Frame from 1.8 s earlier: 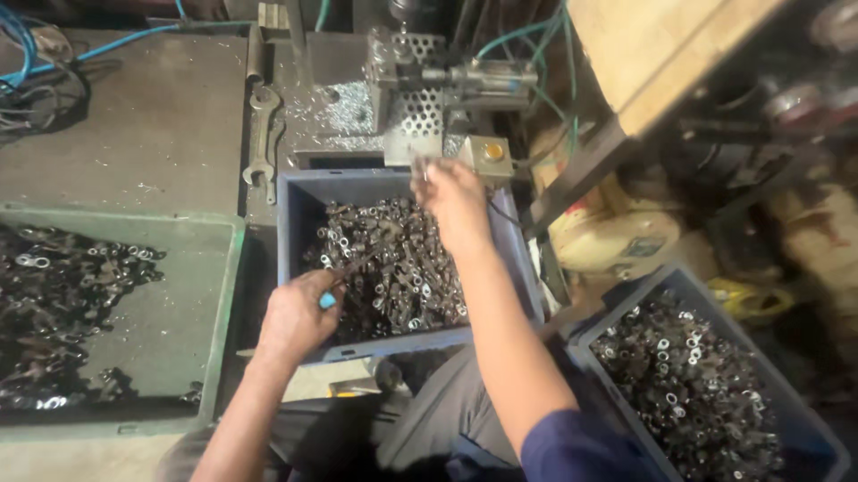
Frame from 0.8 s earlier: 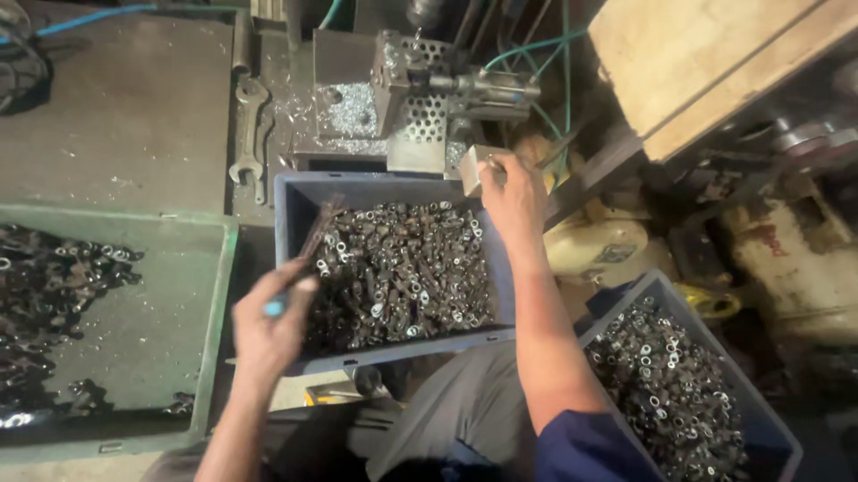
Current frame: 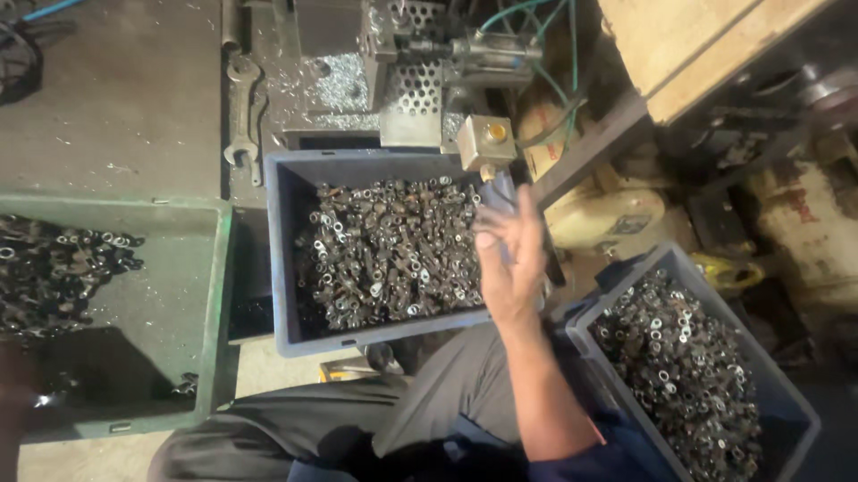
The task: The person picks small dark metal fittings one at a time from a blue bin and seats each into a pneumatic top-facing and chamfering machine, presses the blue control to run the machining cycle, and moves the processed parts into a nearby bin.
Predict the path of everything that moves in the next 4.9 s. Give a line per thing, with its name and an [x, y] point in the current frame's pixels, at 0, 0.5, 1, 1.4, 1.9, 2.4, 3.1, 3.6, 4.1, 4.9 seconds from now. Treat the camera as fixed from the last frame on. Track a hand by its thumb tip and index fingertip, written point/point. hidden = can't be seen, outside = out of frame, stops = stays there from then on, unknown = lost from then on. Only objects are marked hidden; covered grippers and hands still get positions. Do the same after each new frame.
blue-handled metal hand tool: [102, 288] outside [249, 331] [341, 300] [339, 293] [334, 258] [379, 58] [379, 57] [308, 225] [330, 260]
small dark metal fitting: hidden hidden [287, 328] [375, 323] [395, 291] [489, 233] [480, 254] [476, 256] [452, 196] [409, 57]
left hand: [51, 367]/[43, 362] [41, 376]/[25, 372] [264, 327]/[259, 320] [352, 314]/[355, 316] [346, 309]/[346, 294] [337, 270]/[331, 252] [358, 59]/[370, 52] [357, 57]/[355, 55] [323, 227]/[323, 212] [332, 270]/[334, 249]
right hand: [464, 240]/[480, 222] [434, 278]/[441, 255] [366, 322]/[365, 289] [377, 336]/[376, 304] [401, 281]/[383, 275] [479, 244]/[483, 221] [479, 271]/[480, 257] [478, 271]/[477, 257] [464, 209]/[457, 196] [410, 67]/[409, 58]

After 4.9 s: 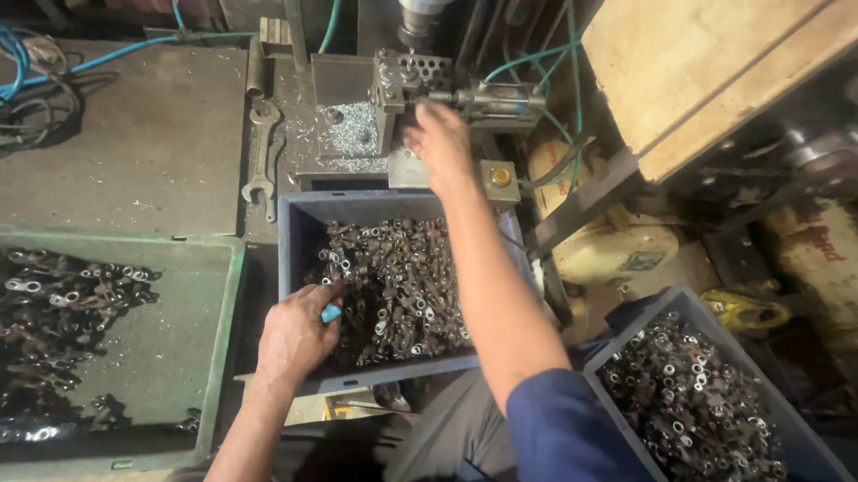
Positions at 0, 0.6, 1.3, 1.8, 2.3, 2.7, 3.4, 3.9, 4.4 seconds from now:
blue-handled metal hand tool: [337, 297] [139, 316] [38, 339] [73, 343] [112, 348] [149, 352] [329, 291] [344, 291] [329, 264]
small dark metal fitting: hidden hidden hidden hidden hidden hidden [473, 291] [509, 230] [506, 288]
left hand: [337, 307]/[341, 286] [145, 329]/[145, 304] [60, 399]/[54, 385] [66, 399]/[50, 390] [78, 393]/[51, 390] [193, 346]/[176, 331] [356, 335]/[351, 314] [346, 350]/[337, 295] [342, 267]/[337, 258]
right hand: [419, 113]/[420, 104] [483, 189]/[497, 175] [473, 302]/[483, 279] [517, 293]/[511, 265] [522, 295]/[525, 264] [424, 326]/[430, 293] [460, 294]/[463, 272] [510, 244]/[521, 226] [508, 290]/[512, 280]

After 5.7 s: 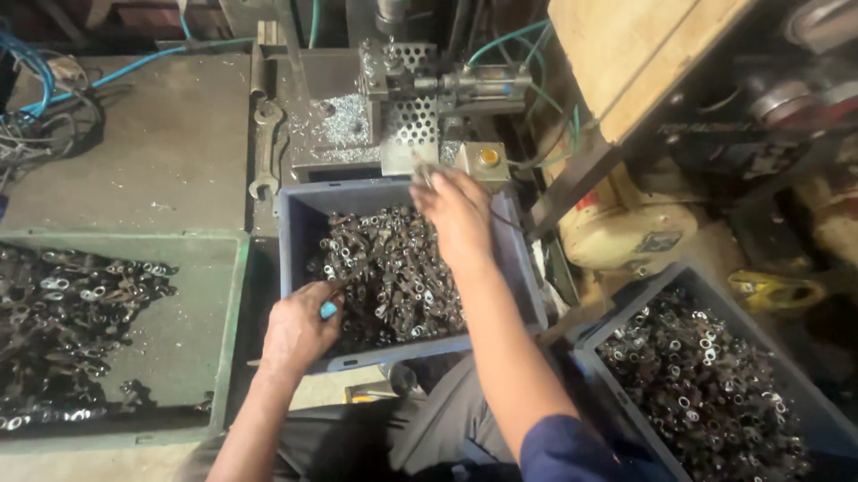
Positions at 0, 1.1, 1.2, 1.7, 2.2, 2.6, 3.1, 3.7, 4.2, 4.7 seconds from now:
blue-handled metal hand tool: [345, 284] [345, 288] [345, 285] [337, 284] [127, 323] [81, 333] [67, 315] [57, 320] [36, 306] [64, 298]
small dark metal fitting: [424, 174] [407, 88] stops
left hand: [338, 300]/[339, 284] [343, 301]/[342, 284] [342, 302]/[342, 282] [340, 295]/[344, 274] [131, 327]/[133, 316] [107, 367]/[99, 383] [99, 355]/[93, 376] [94, 347]/[81, 365] [75, 333]/[77, 346] [104, 328]/[91, 336]
right hand: [440, 180]/[433, 171] [417, 82]/[417, 83] [414, 88]/[414, 88] [477, 166]/[492, 154] [492, 280]/[507, 257] [493, 285]/[504, 266] [487, 288]/[498, 269] stops

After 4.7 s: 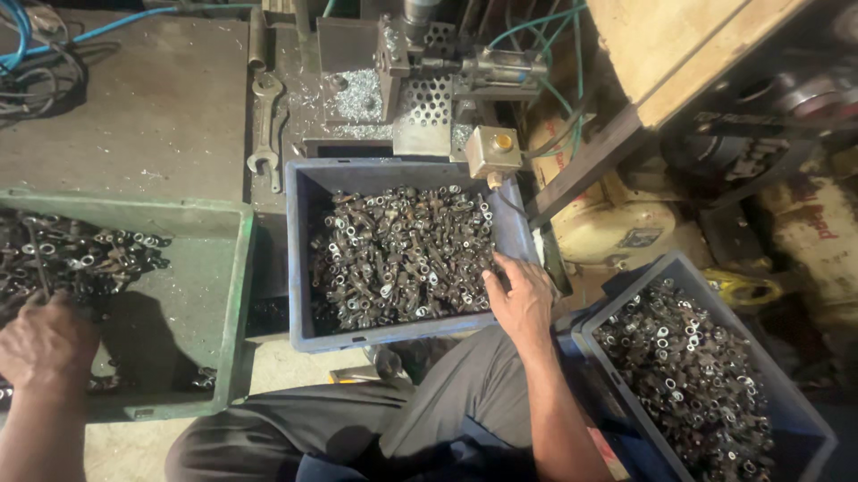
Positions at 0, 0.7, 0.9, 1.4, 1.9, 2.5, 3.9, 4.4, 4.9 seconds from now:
blue-handled metal hand tool: [40, 268] [318, 247] [398, 254] [361, 134] [405, 82] [325, 234] [291, 231] [156, 256] [27, 279]
small dark metal fitting: hidden [348, 293] [410, 290] [491, 250] [483, 254] [480, 232] [427, 64] stops
left hand: [85, 301]/[70, 309] [329, 293]/[322, 282] [400, 294]/[397, 282] [358, 138]/[358, 128] [378, 75]/[372, 81] [338, 233]/[339, 220] [299, 246]/[286, 229] [68, 314]/[61, 298] [67, 322]/[64, 343]
right hand: [487, 274]/[496, 255] [390, 311]/[384, 277] [401, 302]/[397, 279] [493, 260]/[494, 251] [485, 269]/[484, 258] [486, 236]/[479, 227] [482, 157]/[503, 134] [488, 239]/[517, 202] [498, 257]/[514, 237]

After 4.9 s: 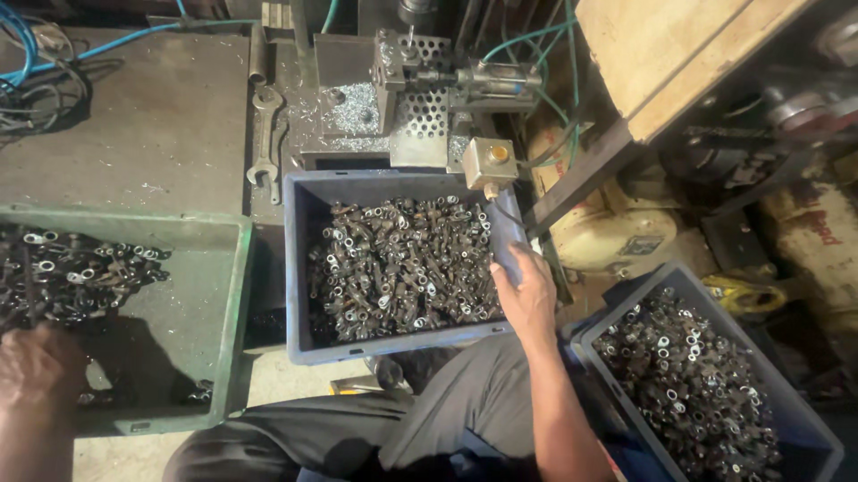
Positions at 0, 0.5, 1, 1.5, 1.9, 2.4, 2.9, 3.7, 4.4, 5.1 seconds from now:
blue-handled metal hand tool: [30, 292] [32, 299] [35, 305] [37, 312] [37, 300] [37, 309] [34, 311] [45, 314] [54, 312] [221, 332]
left hand: [68, 334]/[65, 355] [67, 319]/[63, 344] [77, 331]/[65, 344] [83, 339]/[70, 351] [73, 331]/[64, 348] [75, 340]/[64, 358] [74, 334]/[69, 352] [83, 343]/[74, 352] [85, 339]/[81, 353] [238, 333]/[228, 309]
right hand: [496, 267]/[512, 246] [496, 265]/[509, 247] [495, 264]/[507, 248] [494, 263]/[507, 246] [492, 265]/[504, 248] [491, 269]/[502, 252] [489, 267]/[500, 250] [489, 268]/[500, 251] [486, 267]/[497, 250] [362, 329]/[353, 297]

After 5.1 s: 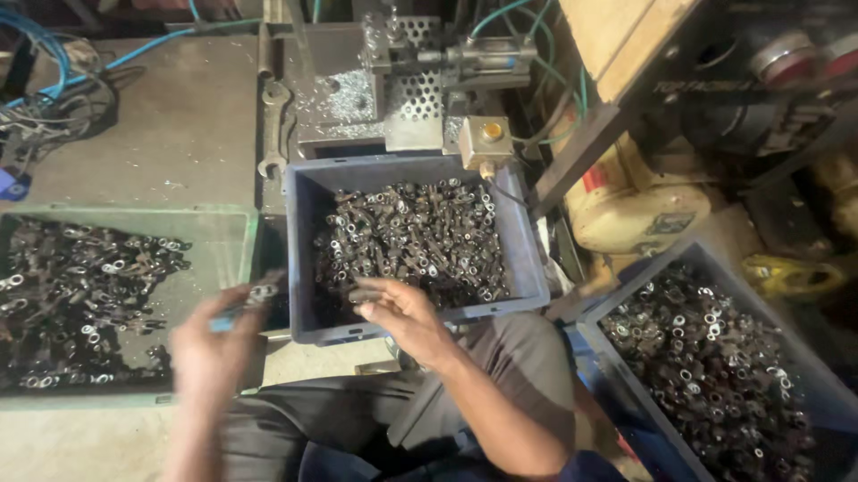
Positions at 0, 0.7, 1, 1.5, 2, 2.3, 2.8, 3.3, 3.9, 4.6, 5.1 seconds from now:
blue-handled metal hand tool: [236, 316] [343, 169] [370, 80] [310, 141] [337, 249] [337, 249] [338, 250] [337, 248] [336, 246] [171, 268] hidden
small dark metal fitting: [267, 288] [528, 238] [524, 243] [511, 248] [423, 131] [408, 81] [406, 72] [409, 71] [407, 61] stops
left hand: [251, 317]/[242, 295] [347, 173]/[348, 155] [354, 85]/[355, 81] [335, 151]/[332, 142] [338, 250]/[337, 235] [338, 251]/[338, 236] [340, 251]/[340, 236] [341, 249]/[341, 235] [339, 246]/[338, 231] [188, 264]/[181, 250] [115, 358]/[105, 349]
right hand: [364, 311]/[356, 282] [521, 244]/[521, 230] [515, 253]/[521, 235] [492, 259]/[503, 242] [434, 130]/[433, 131] [418, 79]/[418, 77] [422, 71]/[420, 67] [423, 66]/[423, 63] [416, 94]/[422, 72] [482, 186]/[505, 138] [498, 256]/[516, 232]

